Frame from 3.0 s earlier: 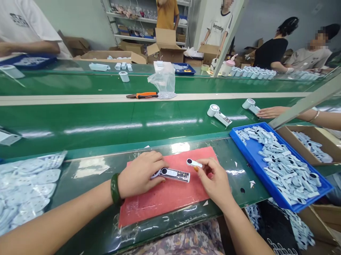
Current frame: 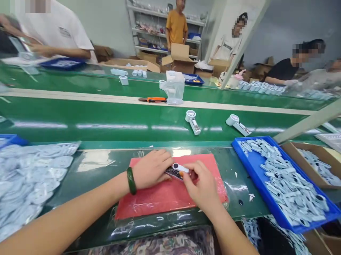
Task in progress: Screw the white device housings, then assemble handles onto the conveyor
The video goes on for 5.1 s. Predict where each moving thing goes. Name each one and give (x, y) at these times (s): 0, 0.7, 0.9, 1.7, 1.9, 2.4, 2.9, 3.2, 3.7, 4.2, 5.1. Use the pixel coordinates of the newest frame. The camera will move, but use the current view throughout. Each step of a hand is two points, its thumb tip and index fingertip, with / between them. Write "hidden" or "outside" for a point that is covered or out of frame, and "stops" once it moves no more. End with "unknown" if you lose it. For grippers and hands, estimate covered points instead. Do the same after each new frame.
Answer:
white handheld fan housing: (170, 171) (171, 174) (171, 173) (169, 183) (169, 182) (167, 160) (183, 122) (183, 122) (183, 122) hidden hidden
small white cover with black dot: (181, 168) (176, 172) (176, 171) (175, 179) (175, 180) (176, 156) hidden hidden hidden hidden hidden
clear plastic bag of pale parts: (31, 181) (31, 181) (31, 181) (31, 181) (31, 181) (31, 181) (31, 181) (31, 181) outside hidden outside
left hand: (173, 178)/(170, 168) (175, 172)/(175, 173) (173, 171)/(175, 171) (168, 180)/(173, 176) (169, 180)/(174, 178) (167, 147)/(173, 150) (163, 146)/(171, 138) outside unknown
right hand: (184, 171)/(181, 170) (179, 174)/(178, 172) (180, 172)/(180, 173) (175, 184)/(172, 175) (174, 185)/(172, 173) (184, 183)/(187, 164) (184, 173)/(177, 165) (102, 167)/(97, 163) (10, 150)/(13, 156) outside unknown

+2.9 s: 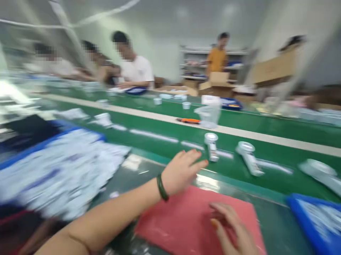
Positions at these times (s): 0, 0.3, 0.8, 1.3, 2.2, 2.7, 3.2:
clear plastic bag of pale parts: (80, 174) (80, 174) (38, 183) outside (15, 144) (6, 151) hidden
left hand: (187, 173)/(198, 165) outside/(45, 245) outside outside outside outside outside
right hand: (207, 215)/(200, 201) (134, 178)/(131, 173) (91, 148)/(91, 152) (23, 95)/(26, 98) outside outside unknown

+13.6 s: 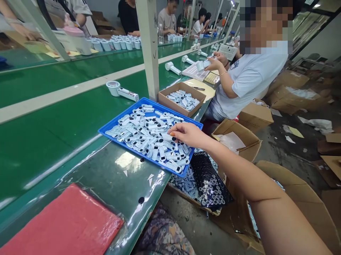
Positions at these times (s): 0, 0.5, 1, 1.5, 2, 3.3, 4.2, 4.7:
small white cover with black dot: hidden hidden (156, 165) outside outside outside hidden hidden
right hand: (171, 134)/(168, 136) (173, 145)/(167, 139) (145, 173)/(146, 165) outside outside outside (127, 133)/(130, 129) (34, 241)/(30, 228)

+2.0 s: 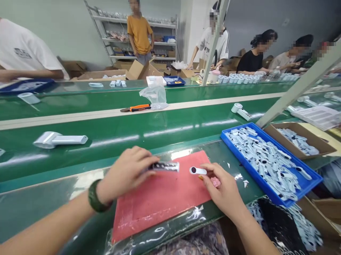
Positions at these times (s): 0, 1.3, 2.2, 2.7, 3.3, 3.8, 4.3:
white handheld fan housing: (157, 166) (174, 194) (178, 134) (179, 120) stops
small white cover with black dot: (198, 171) (175, 191) hidden hidden hidden hidden hidden
white handheld fan housing: (60, 140) (60, 140) hidden hidden (154, 174) (166, 180) (165, 190)
small white cover with black dot: hidden hidden hidden (208, 157) (198, 173) (173, 177) (174, 187)
left hand: (154, 170)/(158, 160) (168, 198)/(174, 190) unknown
right hand: (202, 175)/(199, 170) (176, 197)/(169, 185) (238, 137)/(239, 136) (212, 158)/(208, 152) (202, 176)/(200, 171) (176, 180)/(173, 177) (174, 196)/(169, 177)

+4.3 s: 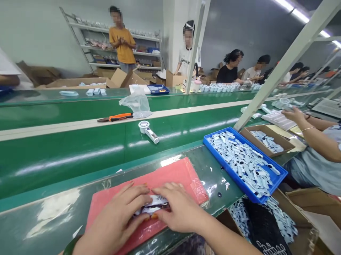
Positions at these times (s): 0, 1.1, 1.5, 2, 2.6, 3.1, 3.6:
white handheld fan housing: (149, 205) (131, 143) (128, 133) stops
white handheld fan housing: outside outside outside outside (151, 191) (143, 200) (146, 201)
small white cover with black dot: hidden hidden hidden hidden (190, 160) (152, 194) (153, 197)
right hand: (155, 212)/(151, 191) (218, 135)/(217, 134) unknown

